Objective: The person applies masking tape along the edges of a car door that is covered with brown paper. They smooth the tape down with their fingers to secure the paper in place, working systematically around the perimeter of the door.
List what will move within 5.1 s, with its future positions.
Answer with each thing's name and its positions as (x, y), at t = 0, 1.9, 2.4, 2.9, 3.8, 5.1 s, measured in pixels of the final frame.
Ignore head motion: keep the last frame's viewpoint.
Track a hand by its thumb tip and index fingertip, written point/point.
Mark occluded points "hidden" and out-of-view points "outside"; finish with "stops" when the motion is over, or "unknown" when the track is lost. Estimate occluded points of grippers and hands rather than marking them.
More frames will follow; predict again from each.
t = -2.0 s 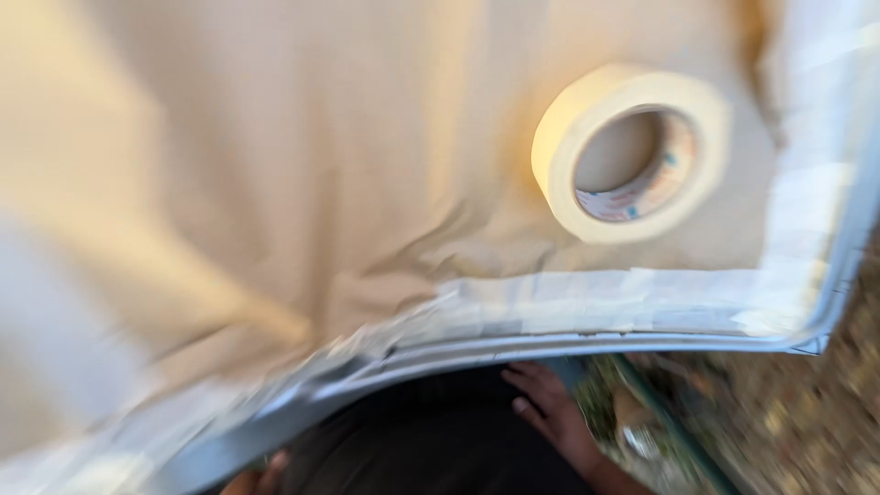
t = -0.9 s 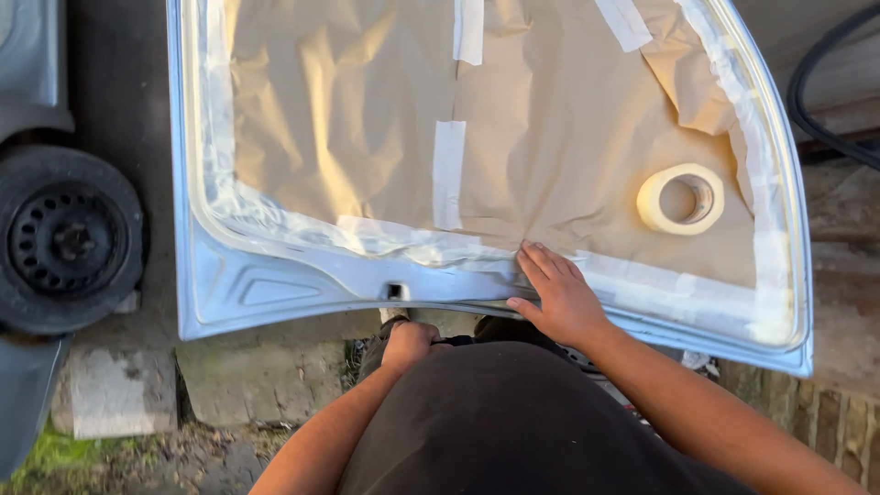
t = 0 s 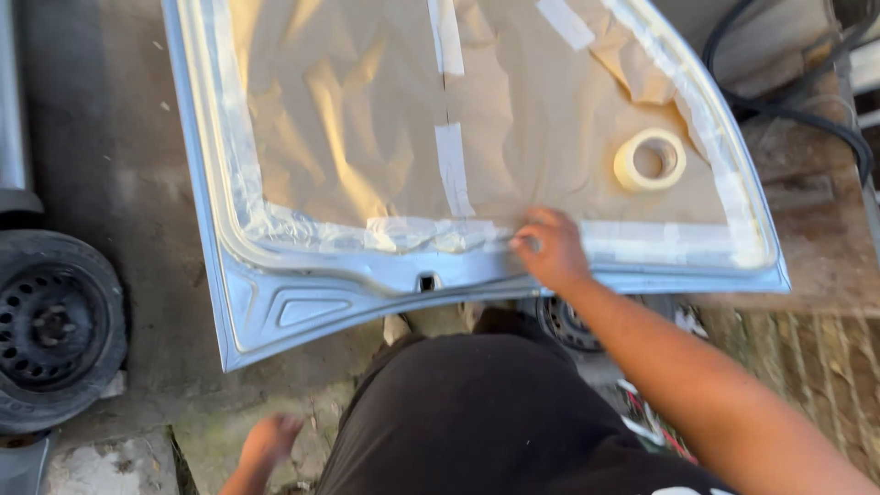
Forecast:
roll of cream masking tape: (649, 161) hidden (231, 306) (448, 292) (575, 337) (490, 310)
right hand: (517, 247)/(522, 242) (214, 358)/(219, 349) (208, 360)/(246, 329) (443, 365)/(458, 315) (528, 391)/(542, 348) (458, 371)/(489, 330)

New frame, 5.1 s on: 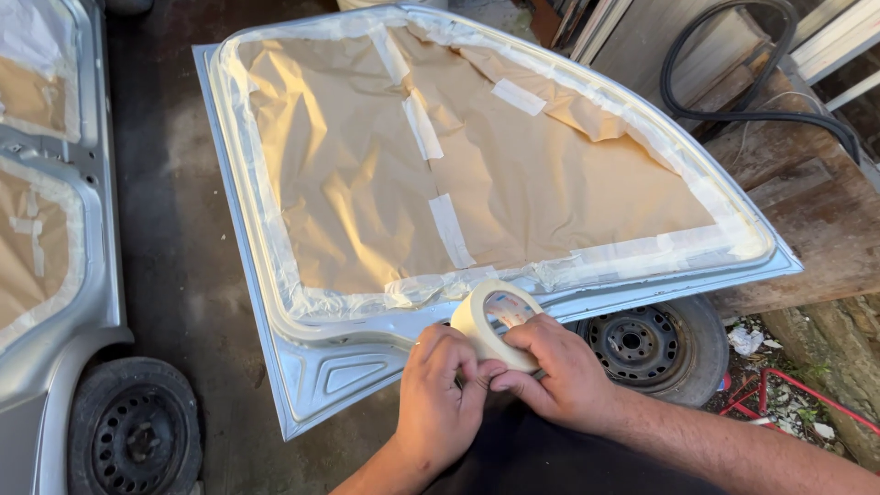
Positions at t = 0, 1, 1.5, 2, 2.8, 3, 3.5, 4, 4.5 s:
left hand: (493, 366)/(471, 379) (490, 374)/(462, 335) (479, 375)/(467, 370) (480, 361)/(462, 345) (471, 363)/(456, 338) (469, 365)/(455, 340) (469, 365)/(455, 331) (473, 371)/(427, 329) (471, 377)/(454, 342)
right hand: (495, 387)/(508, 347) (485, 396)/(501, 358) (480, 393)/(496, 358) (477, 388)/(494, 348) (465, 383)/(486, 348) (466, 384)/(484, 349) (464, 387)/(483, 353) (467, 391)/(483, 351) (465, 392)/(482, 359)

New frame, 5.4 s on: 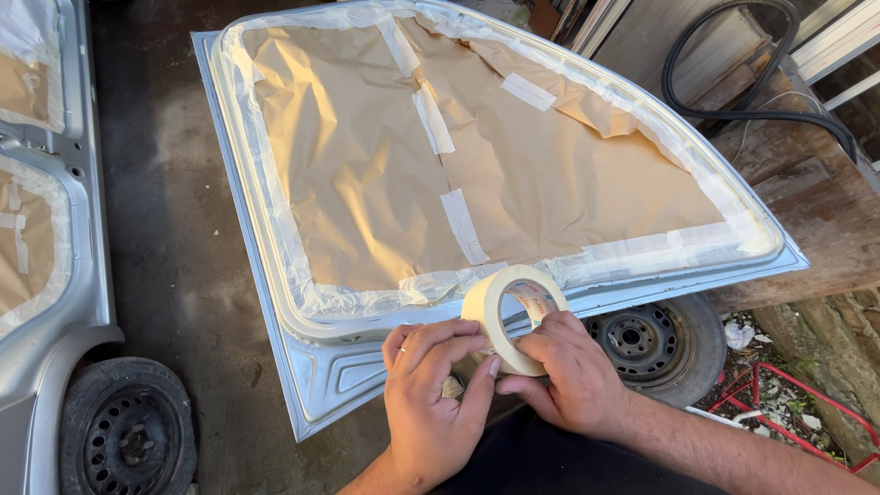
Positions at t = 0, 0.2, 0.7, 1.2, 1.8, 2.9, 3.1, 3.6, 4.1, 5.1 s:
roll of cream masking tape: (514, 318) (514, 319) (507, 324) (500, 327) (513, 314) (509, 313) (505, 313) (490, 331) (533, 322) (679, 384)
short strip of masking tape: hidden hidden hidden hidden hidden hidden hidden hidden (483, 320) (652, 190)
left hand: (496, 364)/(487, 345) (496, 368)/(493, 357) (476, 357)/(485, 344) (468, 381)/(482, 368) (494, 375)/(470, 333) (481, 360)/(443, 317) (467, 361)/(474, 347) (461, 334)/(462, 326) (427, 320)/(426, 316) (662, 195)/(630, 167)
right hand: (498, 391)/(517, 351) (498, 391)/(519, 353) (504, 391)/(520, 346) (502, 386)/(519, 350) (516, 381)/(536, 338) (505, 378)/(528, 338) (501, 376)/(522, 333) (494, 392)/(501, 320) (503, 340)/(495, 300) (684, 375)/(674, 374)

